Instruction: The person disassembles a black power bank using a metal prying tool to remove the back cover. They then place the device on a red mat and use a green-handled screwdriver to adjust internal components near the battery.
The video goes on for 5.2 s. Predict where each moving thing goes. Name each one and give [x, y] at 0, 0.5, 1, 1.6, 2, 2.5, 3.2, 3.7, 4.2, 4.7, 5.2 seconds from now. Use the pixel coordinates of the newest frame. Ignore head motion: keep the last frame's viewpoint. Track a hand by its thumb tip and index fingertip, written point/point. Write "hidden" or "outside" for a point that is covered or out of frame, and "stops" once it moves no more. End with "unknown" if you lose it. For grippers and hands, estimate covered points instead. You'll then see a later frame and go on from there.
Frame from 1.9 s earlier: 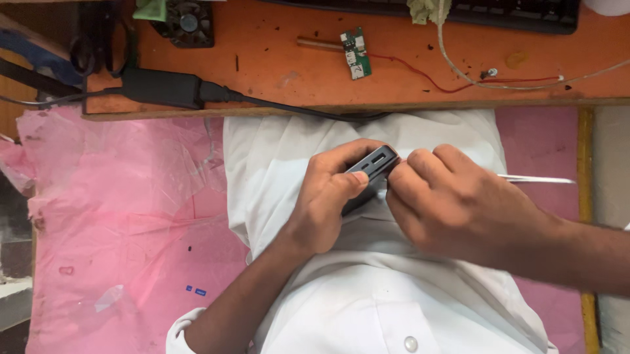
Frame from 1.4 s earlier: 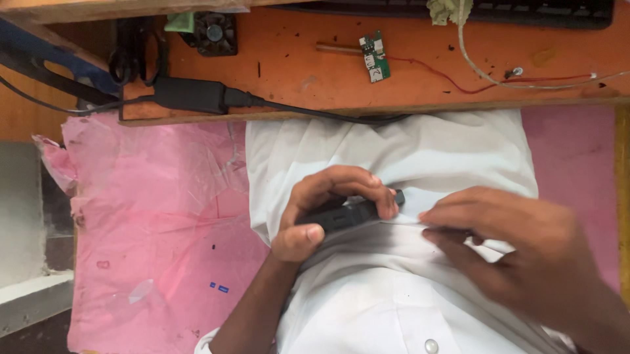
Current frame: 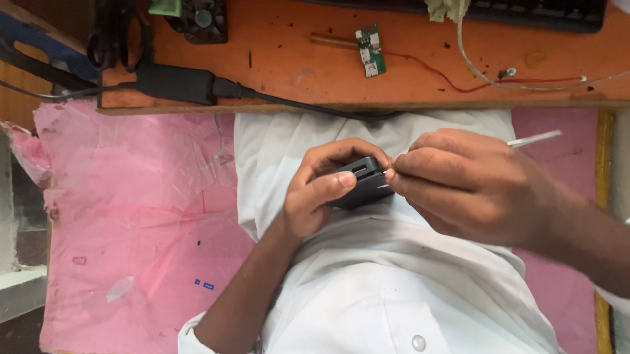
black power bank body: [356, 179] [359, 196] [353, 185] [357, 182] [361, 175] [362, 169] [367, 170] [368, 172] [363, 176] [371, 175] [375, 225]
black power bank back cover: [362, 193] [362, 209] [353, 196] [357, 193] [358, 186] [362, 181] [365, 181] [365, 184] [361, 187] [369, 185] hidden
metal tweezers: [472, 155] [454, 167] [464, 207] [456, 198] [489, 197] [468, 158] [453, 125] [453, 124] [472, 167] [487, 213] [466, 236]
left hand: [345, 183]/[382, 168] [347, 203]/[390, 191] [326, 189]/[371, 188] [334, 181]/[380, 176] [348, 166]/[388, 161] [351, 155]/[390, 151] [351, 151]/[398, 157] [344, 157]/[390, 165] [337, 162]/[385, 167] [359, 160]/[395, 164] [377, 245]/[401, 213]
right hand: [400, 184]/[392, 175] [402, 203]/[404, 205] [404, 208]/[403, 204] [393, 198]/[396, 191] [410, 194]/[407, 179] [418, 175]/[418, 156] [416, 166]/[417, 152] [414, 172]/[414, 160] [404, 183]/[408, 169] [435, 197]/[429, 173] [430, 238]/[427, 223]

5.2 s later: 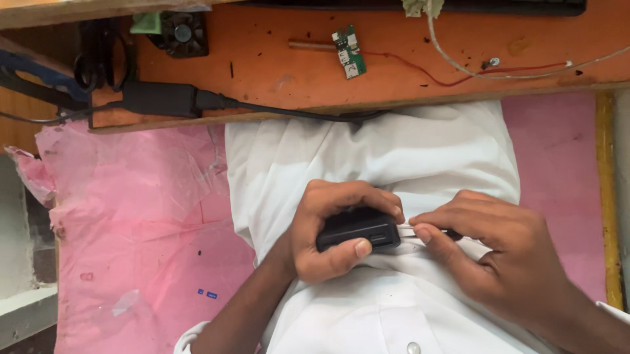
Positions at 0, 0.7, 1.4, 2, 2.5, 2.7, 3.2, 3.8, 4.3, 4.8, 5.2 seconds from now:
black power bank body: [358, 228] [352, 223] [341, 213] [330, 212] [337, 228] [337, 229] [344, 225] [350, 217] [345, 209] [351, 223] [355, 228]
metal tweezers: [453, 233] [445, 245] [419, 234] [419, 215] [424, 222] [421, 222] [437, 238] [445, 219] [445, 194] [458, 240] [464, 246]
left hand: [359, 248]/[386, 214] [350, 240]/[382, 205] [317, 228]/[358, 199] [306, 226]/[349, 197] [322, 254]/[362, 216] [326, 254]/[365, 218] [343, 249]/[372, 205] [348, 239]/[379, 201] [342, 228]/[378, 200] [349, 245]/[380, 204] [355, 252]/[384, 210]
right hand: [417, 237]/[413, 222] [400, 232]/[408, 229] [384, 224]/[397, 225] [377, 217]/[380, 205] [389, 228]/[389, 223] [389, 228]/[389, 225] [398, 228]/[409, 232] [401, 217]/[413, 216] [394, 207]/[409, 208] [400, 224]/[414, 232] [410, 234]/[423, 240]

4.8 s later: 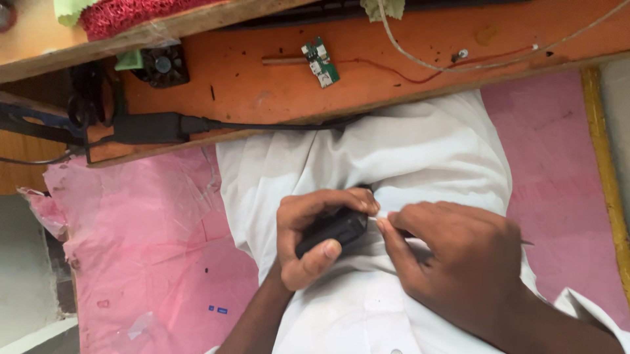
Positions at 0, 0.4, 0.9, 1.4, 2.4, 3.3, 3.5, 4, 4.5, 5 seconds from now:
black power bank body: [335, 226] [340, 230] [318, 208] [320, 218] [329, 225] [327, 220] [328, 222] [333, 222] [333, 232] [332, 225]
metal tweezers: [438, 231] [446, 237] [424, 221] [412, 218] [432, 228] [435, 223] [426, 229] [430, 229] [421, 224] [417, 194]
left hand: [334, 247]/[362, 205] [340, 253]/[367, 210] [293, 228]/[330, 193] [309, 237]/[342, 201] [326, 247]/[355, 205] [323, 240]/[357, 205] [322, 242]/[356, 207] [333, 240]/[361, 201] [330, 257]/[362, 215] [323, 248]/[358, 211]
right hand: [382, 222]/[396, 228] [394, 231]/[407, 235] [386, 218]/[397, 218] [368, 220]/[377, 218] [381, 224]/[393, 230] [379, 221]/[391, 223] [384, 223]/[393, 224] [380, 217]/[393, 227] [381, 227]/[393, 225] [380, 217]/[405, 217]

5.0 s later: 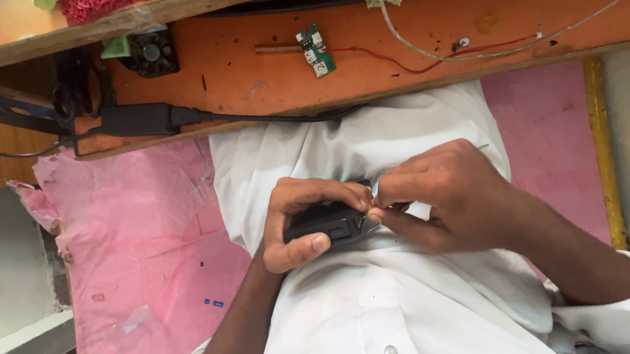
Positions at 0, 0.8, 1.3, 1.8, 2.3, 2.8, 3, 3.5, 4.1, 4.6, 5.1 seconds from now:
black power bank body: [328, 221] [311, 219] [313, 225] [323, 225] [302, 198] [303, 160] [301, 160] [311, 167] [321, 168] [324, 166] [332, 169]
black power bank back cover: hidden hidden hidden hidden hidden [304, 165] [299, 166] [309, 174] [316, 178] [319, 179] [307, 167]
metal tweezers: [415, 189] [397, 206] [397, 208] [403, 188] [396, 193] [375, 184] [375, 195] [376, 181] [391, 191] [392, 187] [417, 195]
left hand: [318, 245]/[355, 207] [291, 249]/[334, 209] [299, 252]/[339, 214] [308, 247]/[351, 216] [275, 219]/[313, 192] [287, 151]/[261, 123] [284, 127]/[259, 120] [291, 138]/[279, 129] [295, 147]/[288, 131] [301, 141]/[292, 124] [313, 144]/[305, 124]
right hand: [377, 213]/[402, 212] [362, 214]/[374, 209] [364, 215]/[383, 213] [374, 220]/[390, 215] [359, 198]/[371, 195] [342, 185]/[355, 177] [339, 200]/[351, 193] [341, 178]/[347, 170] [361, 187]/[368, 185] [359, 180]/[370, 179] [366, 187]/[379, 185]

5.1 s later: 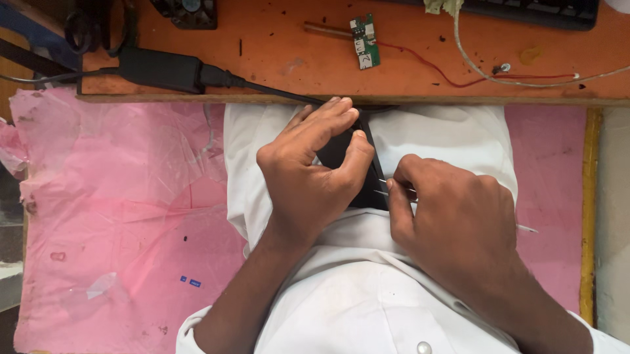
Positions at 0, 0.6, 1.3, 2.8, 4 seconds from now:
black power bank body: [368, 162] [375, 162] [377, 164] [383, 162] [366, 141]
black power bank back cover: [343, 155] [346, 156] [348, 156] [361, 154] [353, 148]
metal tweezers: [443, 205] [440, 200] [443, 204] [429, 175] [403, 131]
left hand: [353, 134]/[351, 112] [356, 137]/[355, 112] [361, 138]/[361, 113] [377, 138]/[380, 111] [351, 117]/[327, 59]
right hand: [393, 188]/[405, 189] [394, 181]/[407, 184] [395, 184]/[406, 187] [405, 179]/[394, 175] [377, 186]/[350, 124]

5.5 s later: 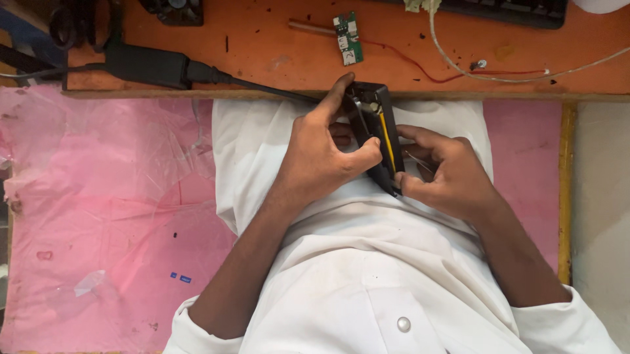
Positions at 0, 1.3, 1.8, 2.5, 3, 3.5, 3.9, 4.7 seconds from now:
black power bank body: [382, 138] [442, 110] [427, 111] [415, 22] outside outside outside outside
black power bank back cover: [366, 141] outside outside outside stops
metal tweezers: [421, 162] [473, 173] [470, 158] [514, 23] outside outside outside outside
left hand: [372, 144]/[348, 74] outside unknown
right hand: [401, 179]/[391, 131] [481, 147]/[455, 115] [472, 148]/[444, 111] [478, 44]/[438, 18] outside outside outside outside

